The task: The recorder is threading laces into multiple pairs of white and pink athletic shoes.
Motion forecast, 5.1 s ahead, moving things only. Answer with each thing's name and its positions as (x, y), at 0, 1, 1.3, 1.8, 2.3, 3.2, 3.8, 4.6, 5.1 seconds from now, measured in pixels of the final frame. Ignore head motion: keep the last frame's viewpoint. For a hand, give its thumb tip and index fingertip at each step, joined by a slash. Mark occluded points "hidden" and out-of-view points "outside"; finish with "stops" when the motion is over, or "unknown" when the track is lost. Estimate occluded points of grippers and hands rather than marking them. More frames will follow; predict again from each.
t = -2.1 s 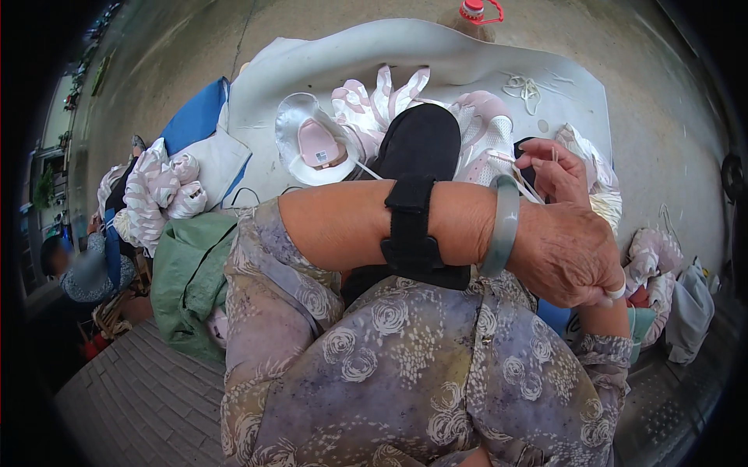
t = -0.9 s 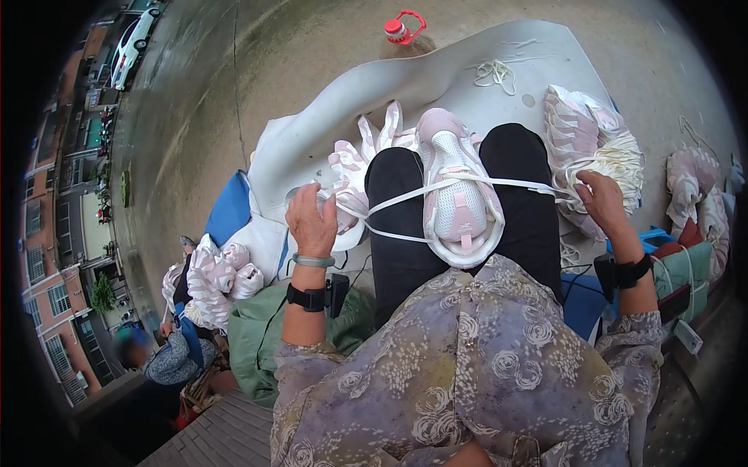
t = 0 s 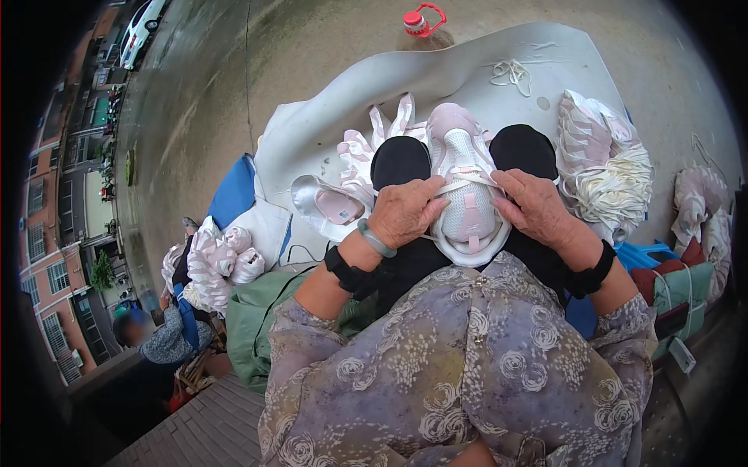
white shoelace: (466, 177) (464, 179) (466, 180) (466, 176) (465, 178) (453, 180) (448, 175) (449, 178) (446, 173)
left hand: (441, 203)/(441, 179) (221, 248)/(218, 245) (355, 201)/(371, 227) (413, 147)/(429, 163) (403, 170)/(417, 189) (430, 178)/(432, 175) (438, 177)/(435, 166) (454, 205)/(444, 180) (444, 199)/(447, 175)
right hand: (500, 203)/(497, 178) (712, 205)/(710, 203) (549, 205)/(541, 213) (497, 168)/(495, 171) (496, 172)/(498, 174) (472, 216)/(466, 198) (471, 204)/(463, 180) (467, 197)/(463, 190) (458, 188)/(457, 185)

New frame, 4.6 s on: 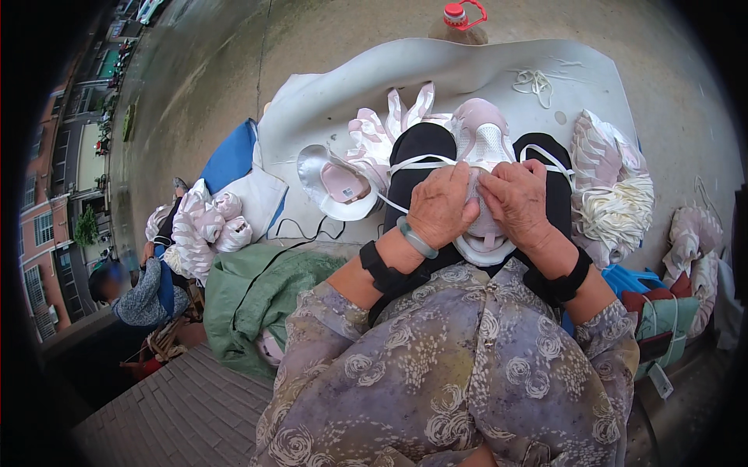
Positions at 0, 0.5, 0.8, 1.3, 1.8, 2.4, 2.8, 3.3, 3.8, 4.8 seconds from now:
white shoelace: (472, 168) (469, 163) (486, 173) (491, 173) (491, 170) (498, 179) (516, 174) (517, 177) (511, 184) (510, 181)
left hand: (474, 196)/(468, 169) (463, 188)/(470, 166) (465, 192)/(471, 168) (454, 156)/(450, 145) (449, 130)/(465, 137) (480, 179)/(482, 167) (498, 182)/(495, 178) (503, 188)/(500, 179) (497, 213)/(502, 205) (495, 191)/(494, 183)
right hand: (487, 190)/(484, 182) (478, 180)/(478, 177) (528, 214)/(530, 218) (594, 247)/(598, 235) (528, 213)/(528, 201) (562, 249)/(574, 219) (504, 205)/(515, 177) (515, 198)/(511, 182) (514, 201)/(511, 182) (516, 204)/(531, 199)

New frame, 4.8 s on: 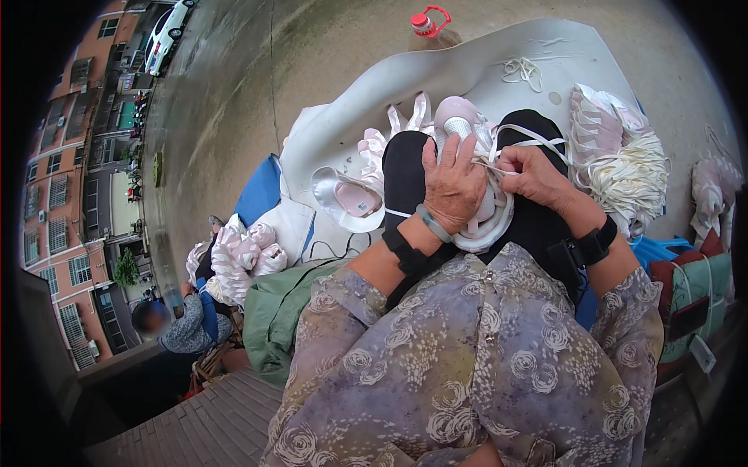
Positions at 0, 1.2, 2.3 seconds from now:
white shoelace: (493, 165) (476, 162) (485, 163)
left hand: (483, 178)/(478, 170) (460, 187)/(457, 163) (466, 185)/(474, 157)
right hand: (504, 186)/(517, 178) (501, 151)/(502, 140) (508, 152)/(495, 137)

